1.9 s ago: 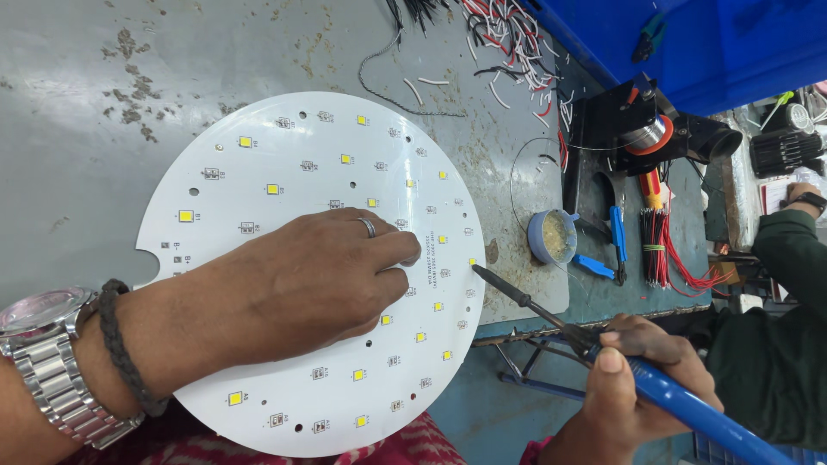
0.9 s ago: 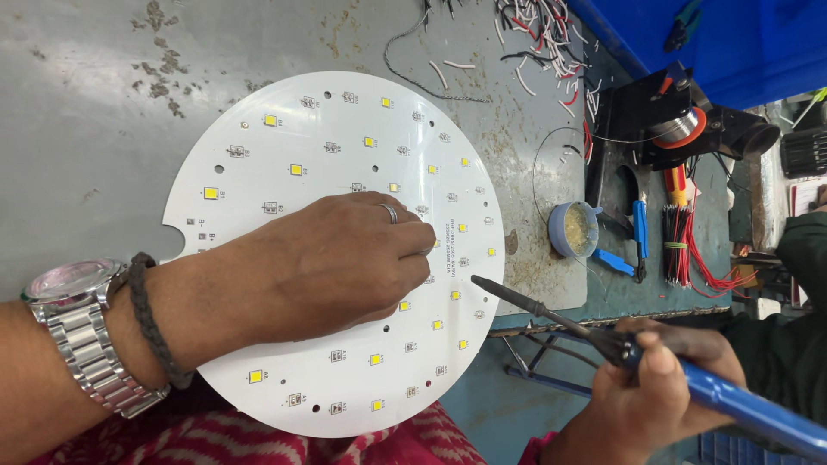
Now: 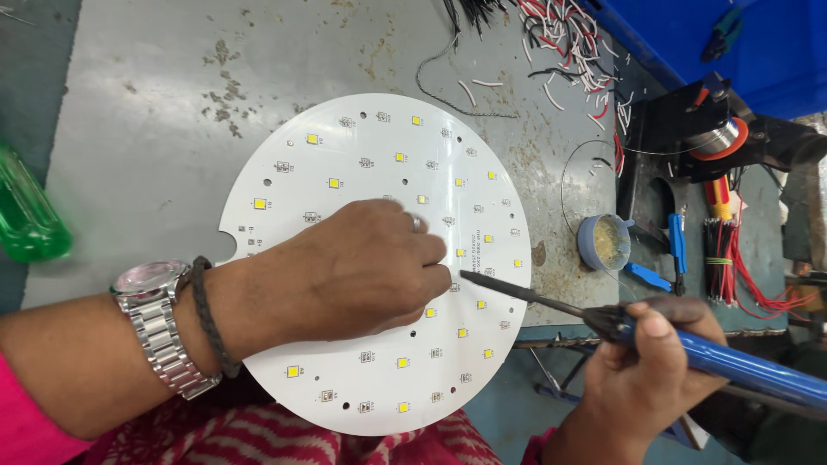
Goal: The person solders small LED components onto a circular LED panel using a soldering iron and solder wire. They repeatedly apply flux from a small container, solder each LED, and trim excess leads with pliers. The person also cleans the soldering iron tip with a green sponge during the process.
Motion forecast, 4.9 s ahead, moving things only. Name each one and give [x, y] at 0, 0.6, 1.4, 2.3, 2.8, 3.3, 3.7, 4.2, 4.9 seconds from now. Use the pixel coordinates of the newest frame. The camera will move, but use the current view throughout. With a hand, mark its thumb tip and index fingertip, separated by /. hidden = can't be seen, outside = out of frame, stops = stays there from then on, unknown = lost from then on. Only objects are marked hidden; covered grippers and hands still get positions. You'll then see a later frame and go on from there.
blue soldering iron: [646, 333] [650, 358] [661, 364] [641, 360] [640, 368] [641, 364] [648, 360] outside outside
right hand: [656, 326]/[647, 324] [679, 352]/[677, 352] [707, 359]/[688, 364] [646, 352]/[644, 352] [629, 345]/[638, 345] [629, 337]/[634, 342] [659, 344]/[660, 344] outside [669, 230]/[715, 206]

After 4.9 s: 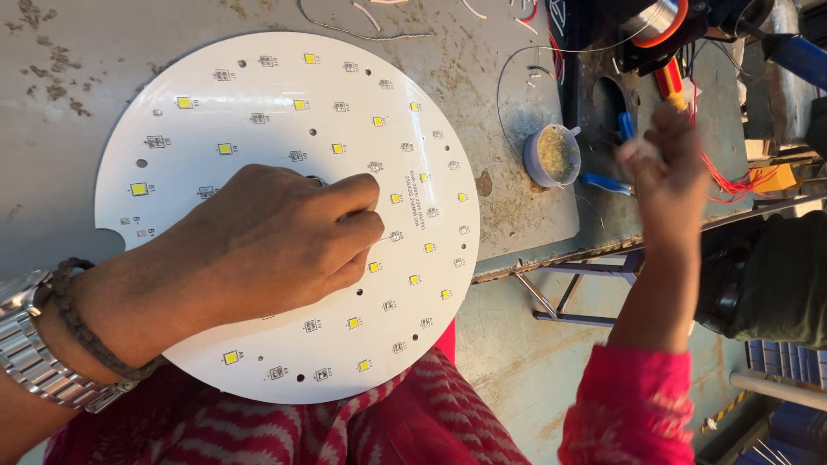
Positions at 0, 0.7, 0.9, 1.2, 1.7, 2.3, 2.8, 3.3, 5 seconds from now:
blue-handled cutting pliers: [618, 168] [639, 251] [539, 249] [461, 229] [455, 234] [447, 239] [665, 243] [638, 179] [630, 201]
left hand: [359, 253]/[335, 245] [364, 258]/[347, 243] [364, 259]/[353, 246] [371, 254]/[359, 251] [372, 256]/[370, 250] [374, 252]/[374, 246] [363, 258]/[361, 237] [359, 238]/[341, 230] [352, 198]/[344, 188]
right hand: [621, 131]/[664, 95] [782, 278]/[731, 180] [733, 290]/[628, 156] [619, 231]/[568, 161] [616, 247]/[556, 178] [620, 242]/[539, 196] [780, 298]/[778, 182] [636, 161]/[676, 141] unknown

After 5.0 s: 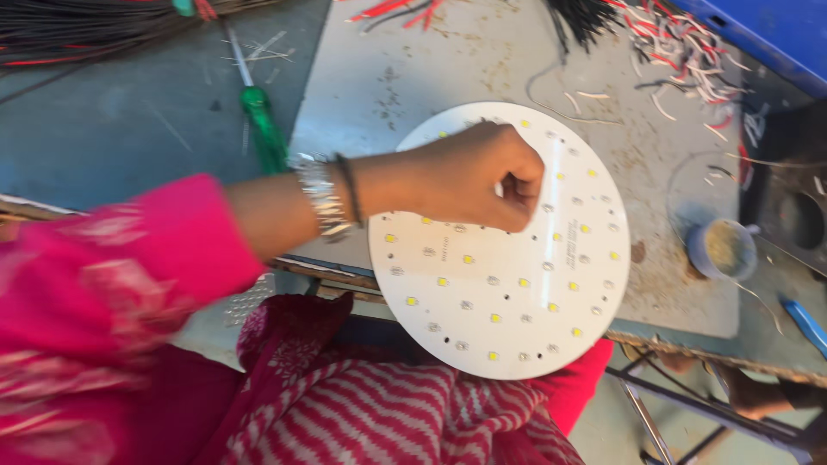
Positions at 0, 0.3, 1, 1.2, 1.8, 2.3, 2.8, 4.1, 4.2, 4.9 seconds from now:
blue soldering iron: hidden hidden [716, 431] [704, 428] [687, 405] [696, 400] [688, 394] [702, 390] [704, 391] [695, 382]
left hand: [526, 224]/[521, 215] [429, 305]/[421, 296] [447, 309]/[448, 294] [446, 306]/[444, 296] [454, 314]/[446, 301] stops

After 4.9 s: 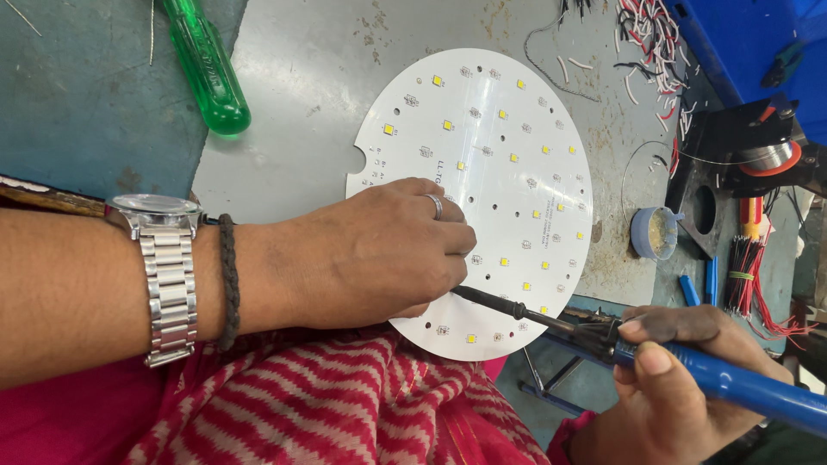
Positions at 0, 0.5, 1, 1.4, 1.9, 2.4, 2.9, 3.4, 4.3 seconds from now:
blue soldering iron: [642, 355] [646, 359] outside outside outside hidden hidden hidden hidden
blue-handled cutting pliers: [700, 288] [700, 288] [700, 288] [700, 288] [700, 288] [684, 291] [736, 353] [555, 325] [543, 324]
left hand: [425, 290]/[419, 277] [427, 285]/[424, 274] [400, 297]/[408, 273] [402, 290]/[400, 271] [405, 276]/[397, 267] [406, 284]/[402, 273] [418, 281]/[413, 275] [428, 288]/[421, 280] [426, 290]/[421, 278]
right hand: [649, 340]/[652, 337] [663, 343]/[717, 330] outside outside outside [668, 273]/[711, 261] [811, 371]/outside [637, 346]/[651, 277] [635, 361]/[621, 264]

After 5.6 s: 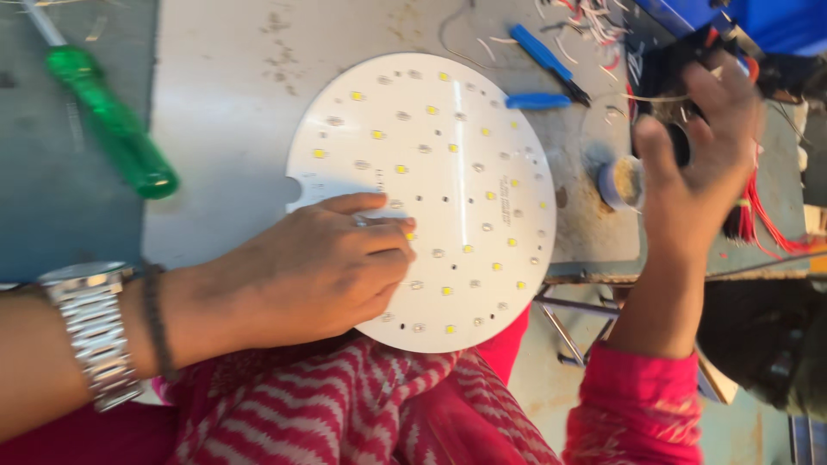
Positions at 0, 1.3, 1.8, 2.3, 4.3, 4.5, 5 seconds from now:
blue soldering iron: hidden hidden hidden hidden hidden [725, 323] [649, 330]
small blue flux container: [623, 183] [471, 261] [471, 264] [480, 256] [603, 175] stops
left hand: [388, 291]/[386, 275] [443, 265]/[427, 251] [446, 289]/[429, 274] [431, 265]/[422, 253] [447, 296]/[454, 278] [448, 293]/[453, 280] [455, 293]/[451, 287]
right hand: [634, 140]/[719, 82] [441, 294]/[583, 273] [437, 301]/[585, 281] [461, 287]/[605, 259] [785, 342]/[776, 337] [749, 339]/[742, 334] [671, 324]/[665, 324]

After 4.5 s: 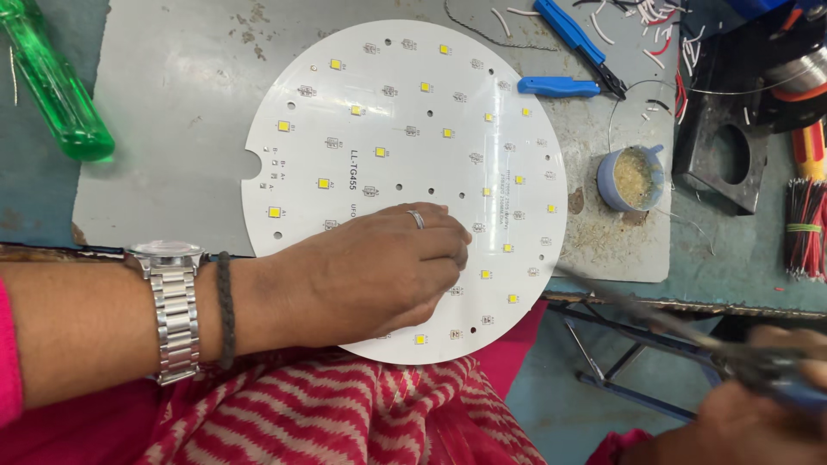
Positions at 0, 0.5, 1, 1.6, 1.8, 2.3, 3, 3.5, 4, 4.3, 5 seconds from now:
blue soldering iron: [769, 371] [664, 370] [659, 370] [666, 370] [656, 368] [653, 368] [659, 369] [689, 344] [673, 361] [670, 359] [737, 346]
left hand: [427, 298]/[435, 284] [435, 298]/[432, 292] [432, 294]/[430, 296] [431, 298]/[433, 298] [426, 301]/[428, 298] [426, 308]/[428, 300] [427, 301]/[423, 291] [431, 309]/[425, 299] stops
right hand: [798, 396]/[789, 388] [692, 367]/[686, 366] [682, 377]/[685, 361] [689, 377]/[688, 356] [678, 376]/[680, 357] [669, 368]/[672, 340] [682, 365]/[681, 343] [730, 348]/[718, 331] [708, 366]/[699, 343] [705, 364]/[695, 339] [777, 356]/[754, 337]

